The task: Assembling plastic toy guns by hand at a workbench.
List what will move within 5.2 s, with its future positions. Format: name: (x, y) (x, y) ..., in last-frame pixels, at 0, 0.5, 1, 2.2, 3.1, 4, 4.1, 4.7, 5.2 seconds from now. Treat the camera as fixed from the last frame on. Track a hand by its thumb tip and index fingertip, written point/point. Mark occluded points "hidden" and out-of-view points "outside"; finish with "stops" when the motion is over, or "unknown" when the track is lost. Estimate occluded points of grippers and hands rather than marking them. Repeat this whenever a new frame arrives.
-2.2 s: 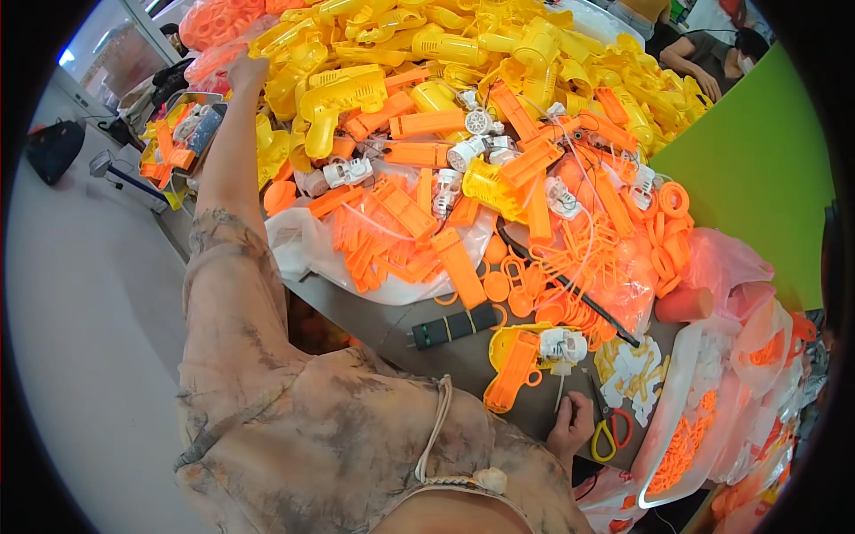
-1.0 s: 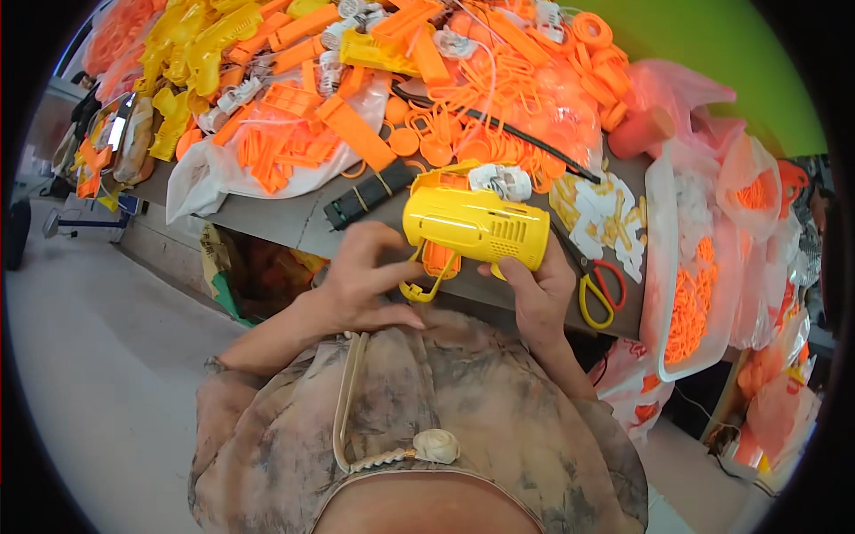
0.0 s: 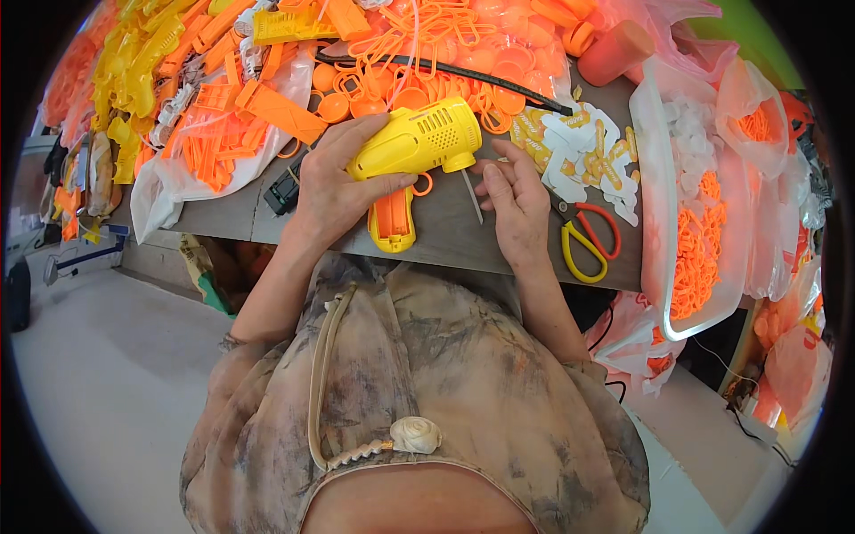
yellow toy gun shell half: (417, 142) (416, 143) (419, 139) (374, 248) (372, 276) (375, 281) (374, 284) (371, 289) (373, 292)
yellow toy gun body with white mechanism and orange battery box: (394, 207) (394, 207) (391, 187) (394, 220) (400, 244) (407, 256) (406, 259) (401, 267) (407, 271)
left hand: (404, 180)/(384, 119) (400, 179)/(382, 121) (406, 183)/(393, 114) (381, 295)/(390, 186) (359, 333)/(394, 204) (376, 311)/(402, 223) (369, 328)/(398, 228) (372, 328)/(397, 235) (379, 336)/(395, 237)
right hand: (489, 169)/(494, 147) (483, 169)/(490, 144) (452, 155)/(474, 121) (444, 285)/(468, 158) (432, 271)/(420, 206) (422, 293)/(417, 224) (422, 294)/(417, 225) (419, 311)/(412, 235) (397, 325)/(410, 232)

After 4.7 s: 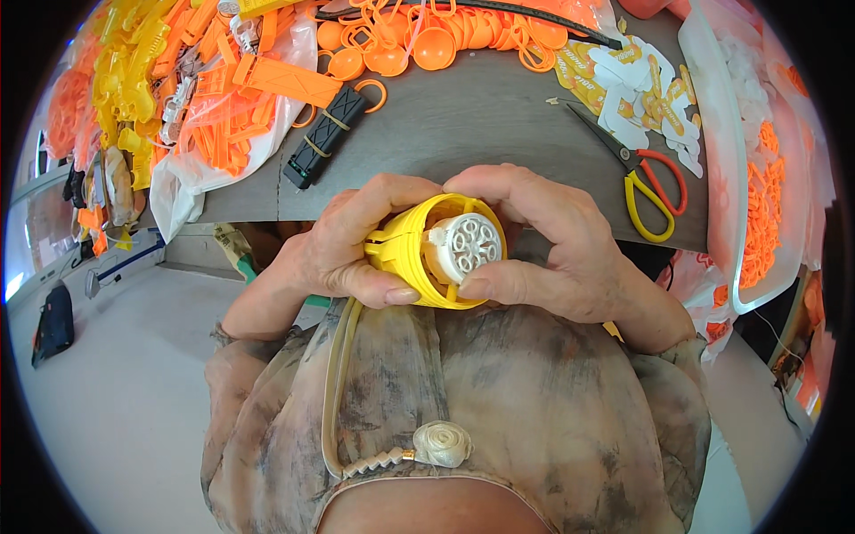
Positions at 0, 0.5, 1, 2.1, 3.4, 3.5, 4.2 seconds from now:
yellow toy gun shell half: (407, 267) (410, 272) (427, 263) (375, 217) (288, 191) (292, 190) (267, 156)
yellow toy gun body with white mechanism and orange battery box: (441, 240) (448, 245) (433, 216) (389, 165) (299, 149) (304, 150) (299, 142)
left hand: (412, 313)/(435, 199) (421, 322)/(432, 201) (412, 279)/(385, 186) (210, 161)/(299, 102) (289, 235)/(335, 87) (295, 235)/(334, 91) (231, 184)/(305, 75)
right hand: (467, 291)/(452, 197) (442, 307)/(448, 195) (490, 310)/(488, 160) (442, 262)/(496, 119) (314, 214)/(351, 117) (317, 206)/(359, 121) (430, 291)/(452, 146)

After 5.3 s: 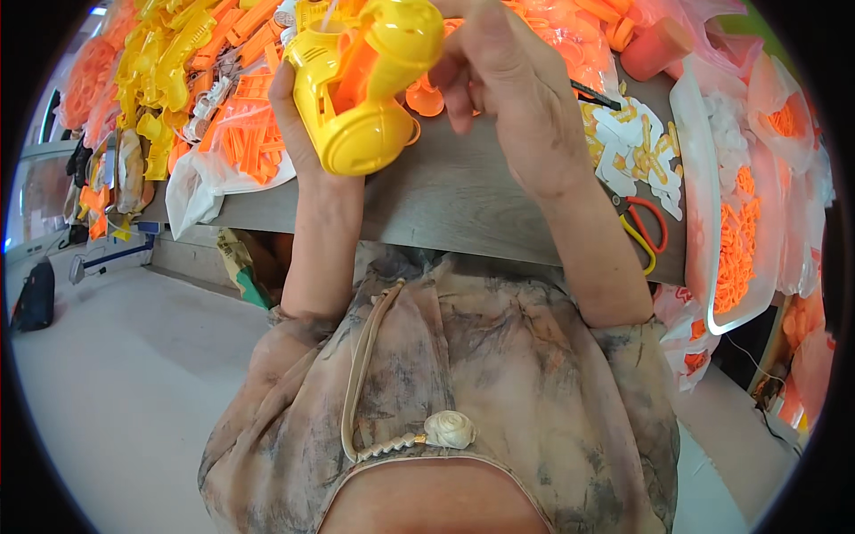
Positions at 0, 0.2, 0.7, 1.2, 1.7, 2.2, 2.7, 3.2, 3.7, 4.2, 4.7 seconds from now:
yellow toy gun shell half: (325, 100) (313, 97) (418, 222) (319, 89) (322, 91) (330, 119) (325, 111) (321, 112) (296, 128) (286, 169) (284, 161)
yellow toy gun body with white mechanism and orange battery box: (363, 87) (352, 81) (405, 191) (357, 77) (362, 81) (367, 110) (365, 104) (358, 103) (326, 113) (304, 141) (310, 142)
left hand: (279, 73)/(329, 35) (269, 70)/(307, 32) (476, 217)/(421, 119) (273, 67)/(317, 33) (277, 69)/(331, 37) (285, 86)/(337, 51) (281, 80)/(328, 47) (279, 84)/(322, 48) (265, 137)/(266, 75) (297, 203)/(285, 85) (257, 199)/(284, 83)
right hand: (476, 22)/(428, 40) (489, 73)/(423, 76) (466, 104)/(427, 111) (468, 100)/(441, 97) (406, 130)/(415, 97) (412, 156)/(414, 113) (426, 152)/(431, 114) (429, 114)/(464, 52) (440, 97)/(460, 66) (467, 111)/(485, 66) (441, 145)/(425, 91)

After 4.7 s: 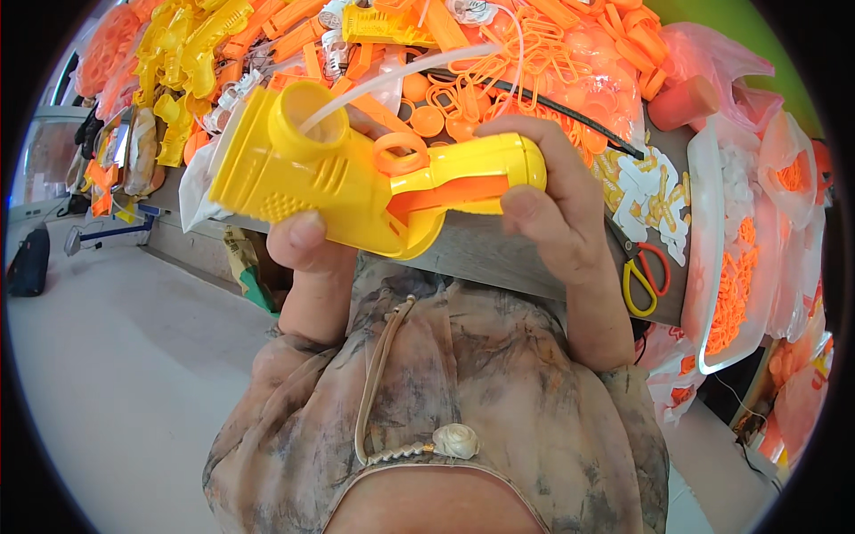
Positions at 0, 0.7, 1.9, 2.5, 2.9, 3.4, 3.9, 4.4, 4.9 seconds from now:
yellow toy gun shell half: (334, 187) (361, 123) (361, 180) (369, 149) (443, 180) (446, 258) (456, 299) (462, 313) (450, 303)
yellow toy gun body with white mechanism and orange battery box: (363, 171) (397, 115) (389, 176) (415, 126) (451, 146) (448, 236) (457, 278) (462, 297) (458, 286)
left hand: (305, 225)/(334, 99) (314, 84)/(363, 58) (304, 196)/(362, 88) (309, 177)/(333, 87) (380, 197)/(407, 185) (417, 241)/(399, 172) (369, 285)/(392, 229) (380, 296)/(409, 258) (386, 218)/(407, 232)
right hand: (499, 198)/(478, 132) (426, 32)/(454, 75) (539, 239)/(497, 151) (425, 203)/(464, 105) (450, 206)/(532, 125) (458, 279)/(489, 203) (436, 339)/(490, 236) (452, 338)/(489, 265) (438, 311)/(473, 254)

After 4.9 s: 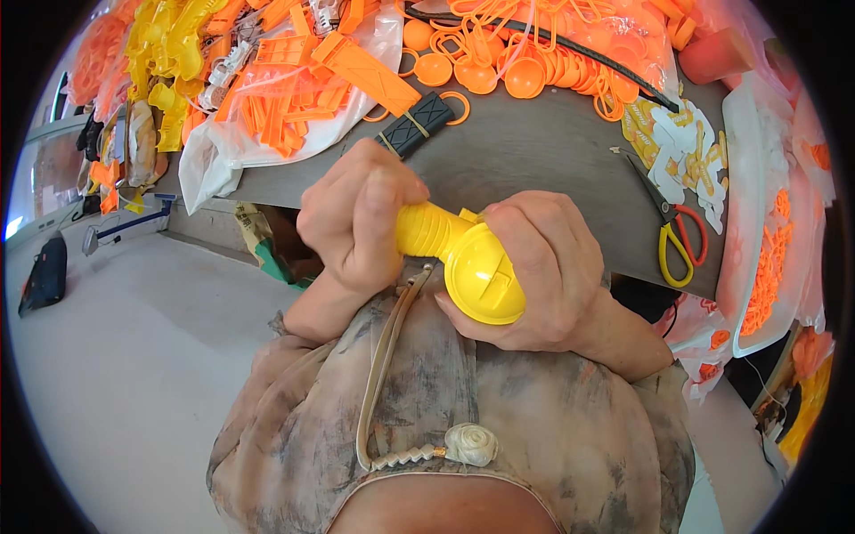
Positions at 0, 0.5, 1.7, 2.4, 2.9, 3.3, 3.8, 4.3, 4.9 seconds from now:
yellow toy gun shell half: (465, 274) (503, 238) (415, 201) (390, 156) (396, 135) (396, 118) (416, 109) (404, 88) (433, 113)
yellow toy gun body with white mechanism and orange battery box: (474, 254) (513, 215) (420, 168) (406, 139) (423, 145) (424, 128) (444, 121) (434, 98) (460, 126)
orange round end cap: hidden hidden hidden hidden hidden hidden hidden (621, 135) (561, 159)
left hand: (382, 176)/(413, 192) (503, 159)/(459, 150) (442, 283)/(454, 87) (385, 226)/(429, 67) (373, 140)/(403, 89) (372, 107)/(387, 78) (391, 96)/(409, 69) (379, 73)/(398, 44) (428, 100)/(435, 64)
right hand: (455, 280)/(490, 215) (491, 243)/(535, 170) (569, 195)/(576, 111) (542, 233)/(549, 139) (523, 182)/(511, 151) (628, 109)/(632, 98) (620, 108)/(624, 101) (640, 139)/(638, 129) (570, 176)/(568, 128)

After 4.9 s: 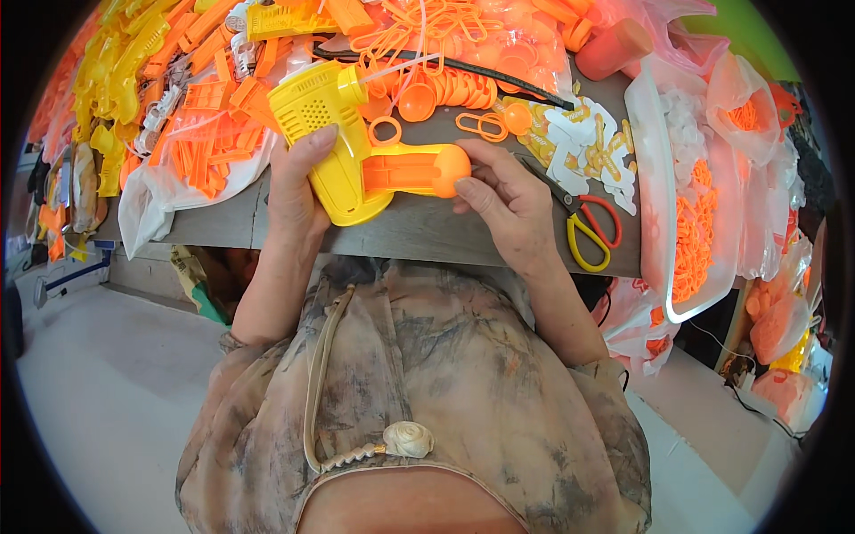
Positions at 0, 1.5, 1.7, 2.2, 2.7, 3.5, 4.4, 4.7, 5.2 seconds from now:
yellow toy gun shell half: (334, 144) (327, 187) (326, 205) (333, 183) (342, 182) (358, 200) (396, 227) (396, 263) (380, 202)
yellow toy gun body with white mechanism and orange battery box: (358, 154) (349, 199) (350, 217) (356, 196) (363, 194) (373, 202) (399, 201) (400, 236) (399, 204)
orange round end cap: (453, 171) (459, 236) (457, 262) (446, 226) (451, 229) (447, 251) hidden hidden (484, 247)
orange plastic ring: (492, 127) (492, 127) (492, 127) (492, 127) (491, 161) (478, 170) (453, 189) (455, 231) (428, 161)
left hand: (327, 133)/(336, 99) (300, 193)/(344, 141) (302, 215)/(353, 161) (330, 186)/(345, 145) (344, 179)/(355, 135) (375, 216)/(374, 150) (424, 261)/(399, 164) (418, 300)/(399, 196) (397, 234)/(400, 153)
right hand: (462, 185)/(458, 142) (468, 255)/(451, 198) (461, 271)/(445, 224) (494, 150)/(501, 135) (505, 165)/(502, 161) (479, 193)/(494, 104) (444, 215)/(458, 153) (442, 264)/(459, 224) (530, 79)/(528, 71)

